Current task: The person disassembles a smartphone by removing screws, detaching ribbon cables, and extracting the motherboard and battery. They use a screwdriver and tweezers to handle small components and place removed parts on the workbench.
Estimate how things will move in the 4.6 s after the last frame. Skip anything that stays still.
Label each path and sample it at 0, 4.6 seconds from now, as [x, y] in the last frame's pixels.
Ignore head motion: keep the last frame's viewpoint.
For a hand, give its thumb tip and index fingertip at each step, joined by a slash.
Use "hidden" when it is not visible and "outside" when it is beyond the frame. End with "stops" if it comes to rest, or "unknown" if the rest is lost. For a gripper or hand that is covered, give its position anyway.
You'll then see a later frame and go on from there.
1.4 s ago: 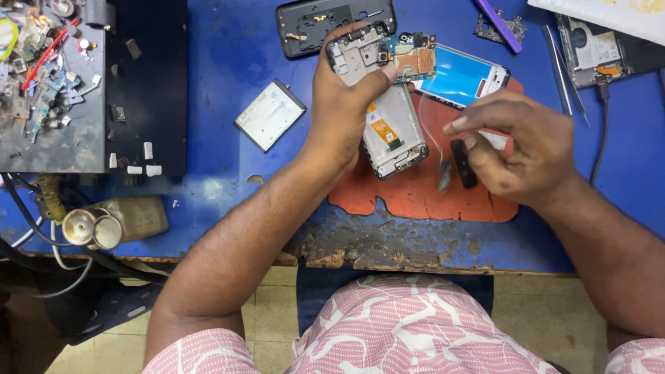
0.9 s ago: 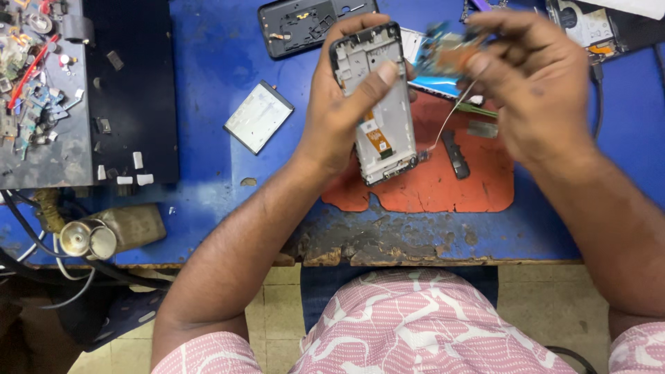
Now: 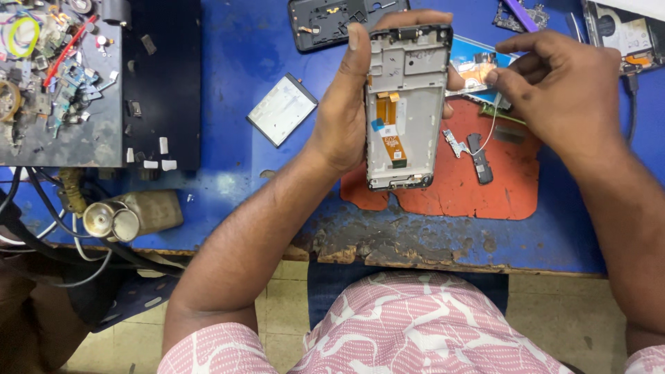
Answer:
phone frame with orange ribbon cable: [405, 108] [371, 143]
left hand: [346, 34]/[435, 29] [427, 173]/[413, 91]

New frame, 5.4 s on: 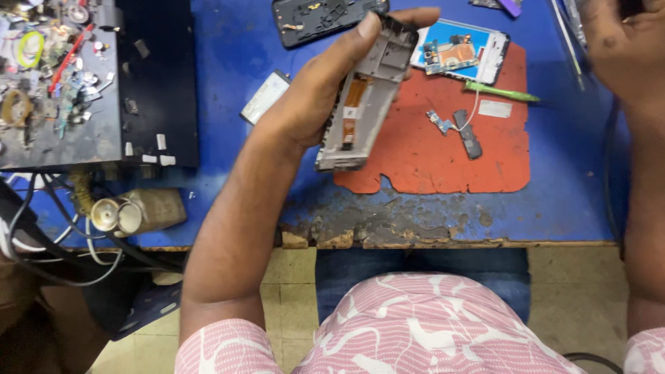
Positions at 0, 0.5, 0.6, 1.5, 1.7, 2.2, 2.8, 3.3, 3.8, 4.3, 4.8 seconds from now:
phone frame with orange ribbon cable: [364, 96] [377, 99] [371, 99] [369, 105] [380, 117] [397, 153] [410, 188] [422, 190] [424, 203] [427, 199] [427, 195]
long metal tweezers: [568, 42] [568, 42] [568, 42] [563, 45] [575, 28] [580, 63] [562, 136] [551, 140] [552, 126] [550, 129] [551, 135]
left hand: [371, 28]/[425, 24] [350, 19]/[417, 13] [342, 18]/[406, 15] [348, 28]/[404, 33] [369, 43]/[422, 53] [383, 78]/[438, 92] [396, 109]/[441, 133] [398, 109]/[452, 122] [394, 108]/[450, 129] [400, 108]/[449, 128] [410, 114]/[452, 108]
right hand: outside outside outside/[598, 3] [566, 65]/[581, 49] [572, 29]/[579, 26] [557, 75]/[569, 67] [495, 146]/[525, 122] [491, 147]/[518, 122] [499, 132]/[529, 115] [494, 137]/[525, 112] [482, 140]/[496, 121]

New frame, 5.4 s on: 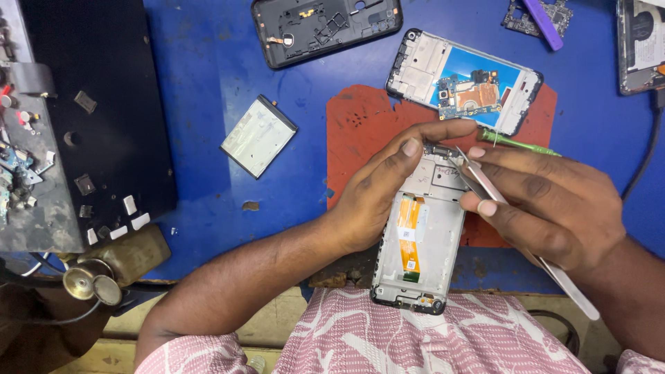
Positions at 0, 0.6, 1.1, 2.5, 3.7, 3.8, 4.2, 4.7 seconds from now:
long metal tweezers: [525, 235] [564, 191] [505, 233] [491, 228] [552, 214] [556, 215] [540, 229] [500, 238]
left hand: [411, 140]/[464, 129] [417, 143]/[463, 128] [408, 134]/[464, 136] [401, 135]/[457, 139] [408, 144]/[452, 146] [411, 146]/[453, 147] [421, 156]/[454, 151] [413, 148]/[453, 150]
right hand: [466, 200]/[488, 196] [480, 180]/[510, 167] [466, 203]/[471, 196] [463, 197]/[465, 198] [485, 196]/[500, 177] [484, 191]/[501, 176] [468, 196]/[483, 185] [462, 202]/[476, 203]

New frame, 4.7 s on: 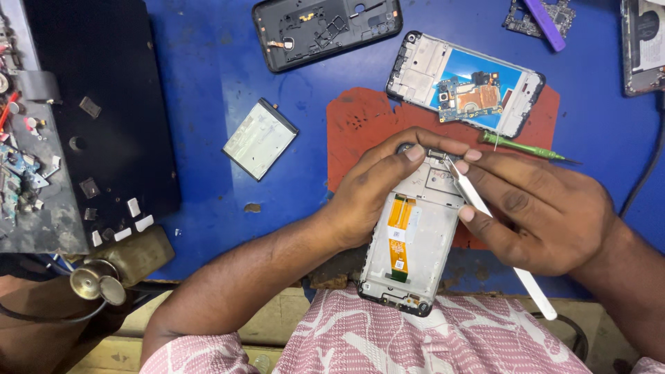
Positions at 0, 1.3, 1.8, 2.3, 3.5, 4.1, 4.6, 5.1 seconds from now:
phone frame with orange ribbon cable: [412, 229] [422, 210] [417, 218] [403, 245] [391, 253] [366, 269] [363, 275] [363, 275]
long metal tweezers: [500, 238] [581, 182] [576, 179] [567, 193] [575, 217] [577, 203] [575, 182] [575, 178]
left hand: [415, 148]/[454, 150] [409, 136]/[465, 145] [411, 138]/[464, 148] [436, 169]/[452, 210] [453, 188]/[471, 206] [469, 190]/[465, 215] [477, 195]/[471, 220] [478, 196]/[468, 223]
right hand: [463, 202]/[476, 203] [539, 179]/[559, 172] [532, 171]/[546, 157] [517, 194]/[520, 178] [506, 224]/[510, 201] [502, 210]/[505, 189] [510, 201]/[515, 177] [507, 201]/[512, 177]

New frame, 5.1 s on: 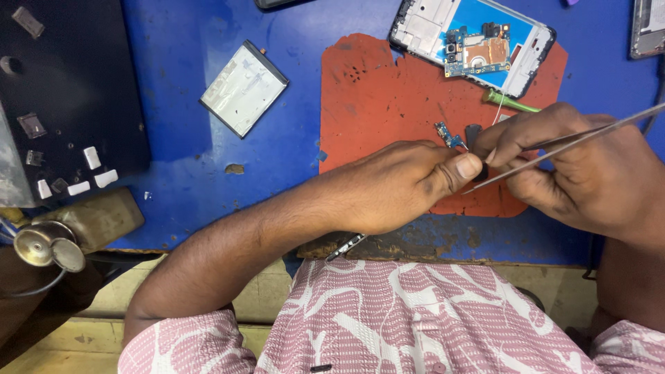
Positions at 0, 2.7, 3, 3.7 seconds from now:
phone frame with orange ribbon cable: [351, 243] [381, 147] [384, 129] [373, 171]
long metal tweezers: [569, 145] hidden hidden [654, 146]
left hand: [475, 160]/[458, 192] [411, 63]/[457, 86] [366, 31]/[447, 40] [356, 228]/[328, 134]

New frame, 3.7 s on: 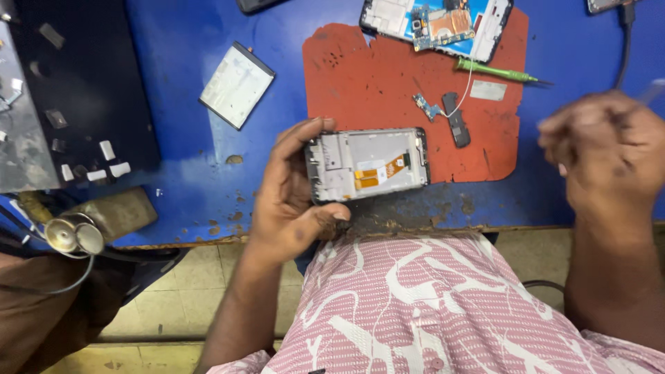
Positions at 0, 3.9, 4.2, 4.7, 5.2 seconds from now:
phone frame with orange ribbon cable: [368, 164] [413, 140] [413, 140] [415, 142] [421, 141]
long metal tweezers: [639, 99] [533, 112] [487, 118] stops
small thin metal blade: hidden hidden hidden [404, 178] [380, 175]
right hand: [580, 109]/[559, 128] [522, 160]/[536, 142] [408, 226]/[414, 207] [427, 182]/[423, 173] [395, 175]/[386, 167]

